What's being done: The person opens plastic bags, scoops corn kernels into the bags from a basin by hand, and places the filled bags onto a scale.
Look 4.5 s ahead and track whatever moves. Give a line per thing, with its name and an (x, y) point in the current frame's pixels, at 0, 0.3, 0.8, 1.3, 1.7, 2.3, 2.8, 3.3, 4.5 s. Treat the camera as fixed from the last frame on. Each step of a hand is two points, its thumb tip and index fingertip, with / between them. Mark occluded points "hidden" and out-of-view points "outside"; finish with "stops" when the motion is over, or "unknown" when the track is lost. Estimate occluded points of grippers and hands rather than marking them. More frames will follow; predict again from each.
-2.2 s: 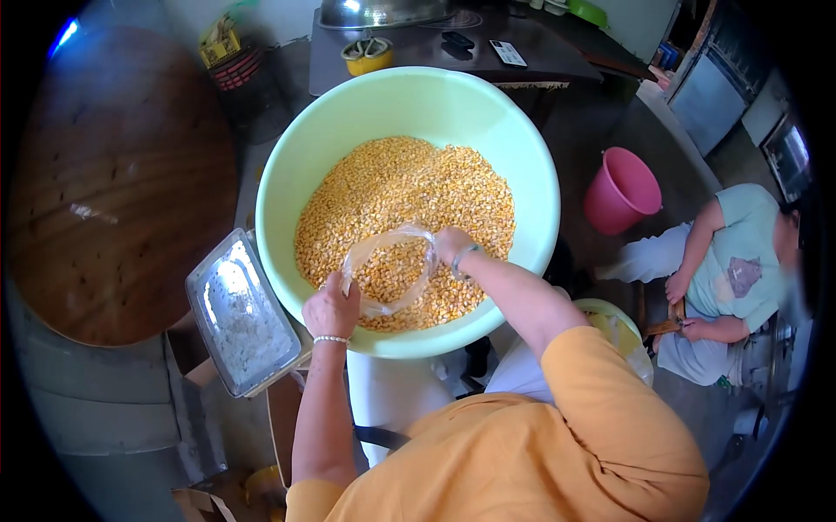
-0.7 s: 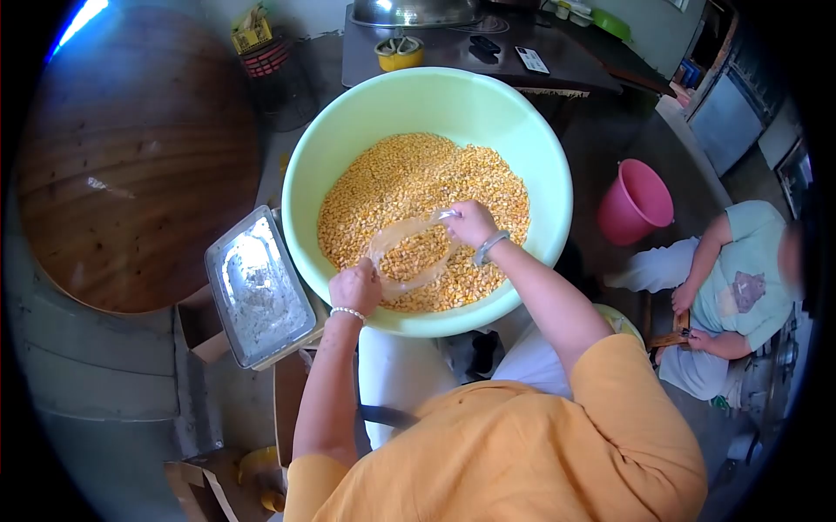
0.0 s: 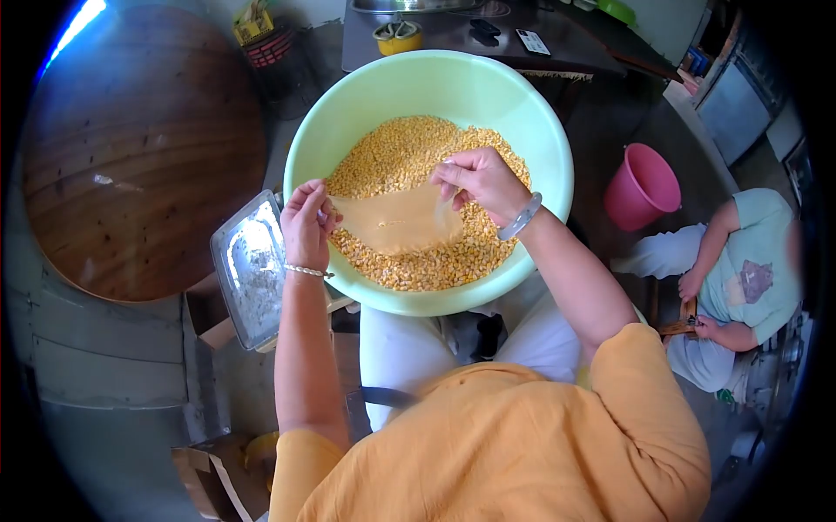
clear plastic bag of corn kernels: (398, 219) (409, 237) (272, 204) (246, 280) (248, 280) (250, 281) (260, 277) (246, 293) (260, 283)
left hand: (324, 190)/(327, 188) (355, 214)/(355, 211) (193, 205)/(193, 187) (205, 304)/(202, 288) (221, 296)/(216, 285) (268, 298)/(267, 298) (262, 276)/(229, 272) (280, 274)/(255, 260) (420, 255)/(402, 251)
right hand: (437, 170)/(436, 186) (454, 201)/(453, 211) (299, 147)/(286, 128) (256, 243)/(248, 226) (257, 259)/(250, 236) (428, 238)/(418, 219) (498, 260)/(488, 256) (497, 260)/(489, 260) (496, 255)/(496, 258)

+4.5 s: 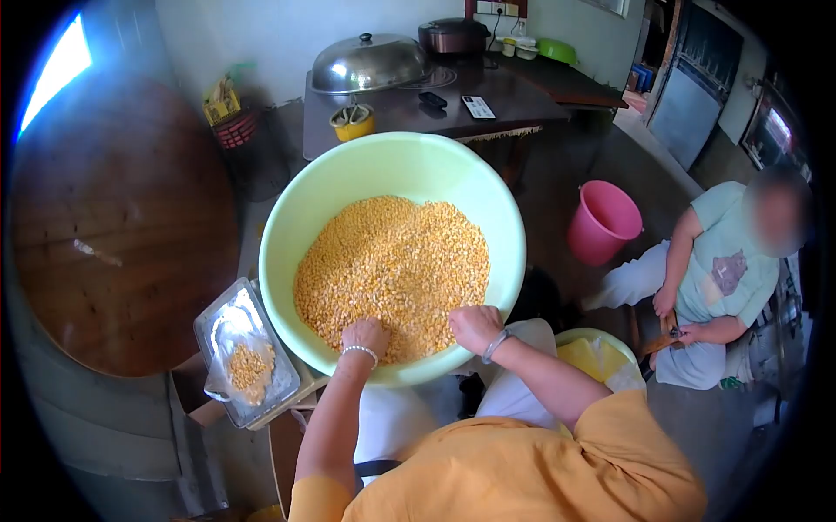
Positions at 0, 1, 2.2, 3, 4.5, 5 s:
left hand: (390, 331)/(373, 330) (357, 302)/(361, 309) (221, 342)/(229, 352) (320, 349)/(319, 348) (363, 341)/(360, 344) (361, 340)/(359, 338)
right hand: (459, 323)/(460, 326) (456, 321)/(457, 325) (450, 317)/(450, 315) (449, 318)/(449, 316) (390, 241)/(391, 236) (362, 253)/(363, 245)

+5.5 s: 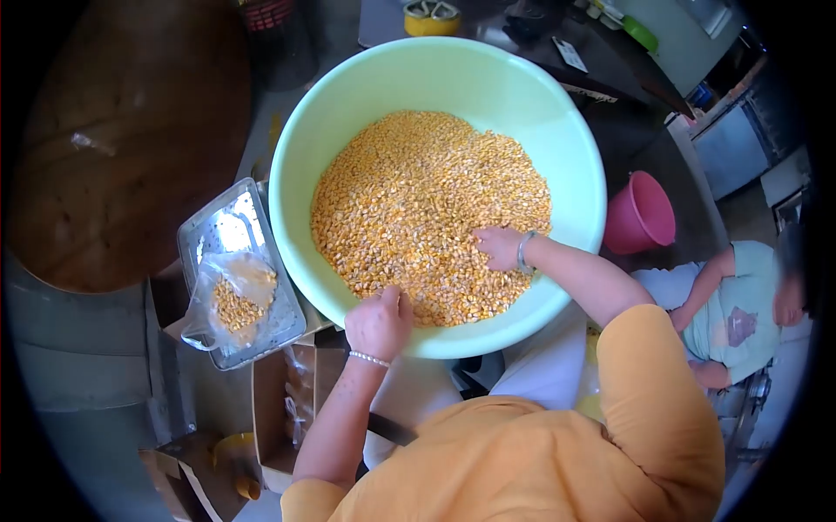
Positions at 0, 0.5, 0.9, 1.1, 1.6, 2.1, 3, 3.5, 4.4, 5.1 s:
clear plastic bag of corn kernels: (232, 305) (232, 305) (232, 305) (232, 305) (230, 304) (208, 303) (459, 311) (457, 307) (460, 295) (443, 301)
left hand: (402, 298)/(397, 299) (398, 308)/(397, 311) (268, 370)/(229, 367) (214, 362)/(173, 373) (191, 335)/(200, 335) (103, 299)/(126, 297) (476, 286)/(479, 273) (487, 267)/(484, 266) (482, 287)/(471, 223) (458, 270)/(464, 257)
right hand: (490, 262)/(476, 248) (488, 285)/(479, 270) (461, 233)/(450, 208) (310, 289)/(297, 232) (213, 276)/(224, 275) (191, 201)/(192, 219) (515, 294)/(517, 292) (480, 288)/(468, 277) (467, 274)/(454, 277) (460, 273)/(464, 272)

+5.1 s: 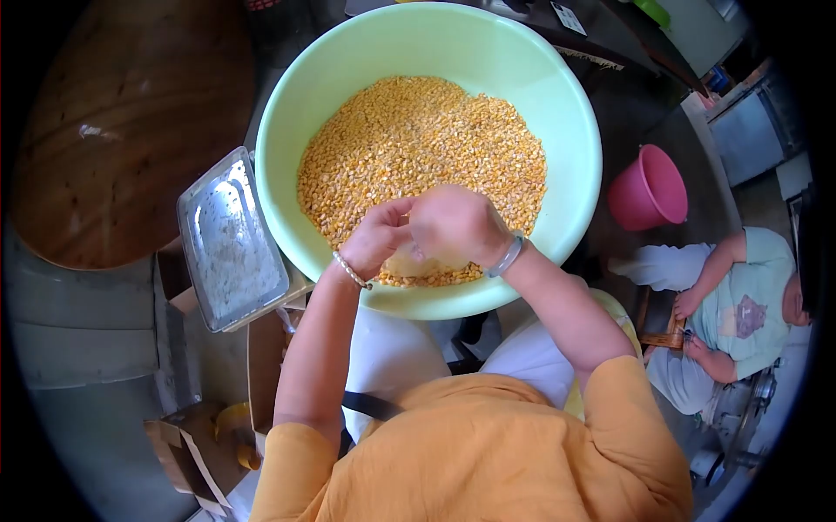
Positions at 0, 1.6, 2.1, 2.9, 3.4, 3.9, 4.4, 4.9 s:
clear plastic bag of corn kernels: (418, 258) (443, 259) (446, 248) (403, 258) (236, 340) (269, 404) (296, 401) (297, 389)
left hand: (426, 222)/(435, 211) (437, 248)/(438, 228) (434, 242)/(418, 242) (382, 236)/(379, 249) (210, 337)/(213, 334) (252, 403)/(252, 403) (290, 412)/(294, 413) (314, 406)/(313, 405)
right hand: (427, 225)/(430, 224) (436, 229)/(431, 219) (485, 226)/(474, 222) (469, 226)/(467, 223) (470, 226)/(469, 221) (478, 224)/(473, 213) stops

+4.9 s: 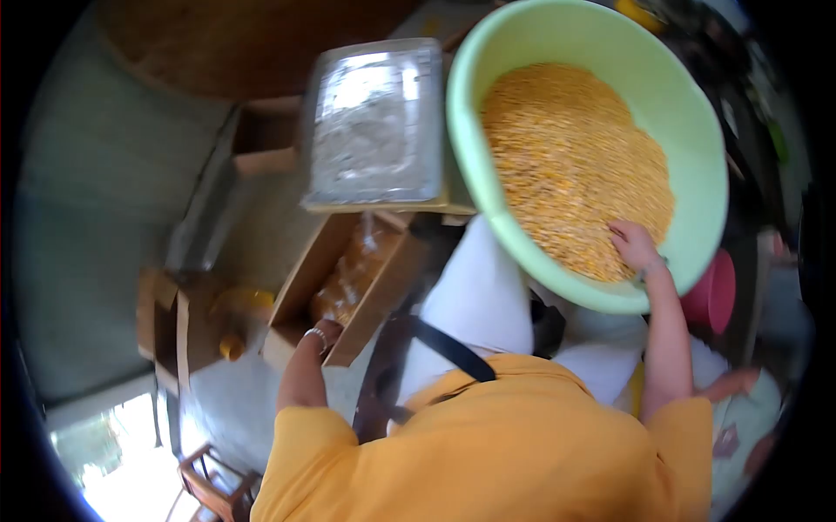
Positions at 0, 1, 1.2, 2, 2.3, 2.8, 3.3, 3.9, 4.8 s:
large light green basin of corn: (585, 157) (585, 157) (585, 157) (585, 157) (585, 157) (585, 157) (606, 158) (611, 157) (632, 166)
left hand: (342, 327)/(339, 325) (578, 240)/(570, 240) (578, 243)/(566, 243) (580, 243)/(575, 237) (580, 243)/(573, 243) (576, 223)/(590, 198) (524, 194)/(506, 179) (524, 185)/(502, 173) (501, 181)/(496, 181)
right hand: (611, 237)/(608, 225) (645, 211)/(639, 207) (645, 213)/(637, 209) (647, 213)/(641, 211) (718, 306)/(713, 308) (685, 344)/(683, 336) (697, 273)/(700, 264) (689, 275)/(690, 267) (685, 342)/(681, 334)

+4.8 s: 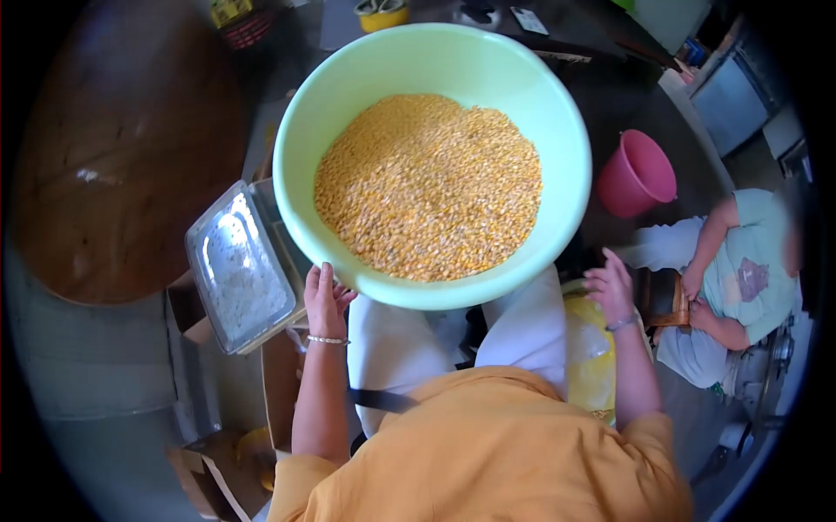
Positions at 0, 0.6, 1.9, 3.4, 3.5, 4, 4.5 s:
left hand: (326, 266)/(330, 264) (344, 252)/(340, 251) (322, 337)/(321, 335) (265, 354)/(268, 352) (247, 362)/(252, 363) (233, 344)/(240, 336) (226, 348)/(229, 342)
right hand: (608, 259)/(604, 252) (567, 213)/(573, 198) (597, 273)/(592, 274) (374, 351)/(366, 346) (331, 331)/(322, 315) (319, 269)/(327, 262) (326, 288)/(330, 285)

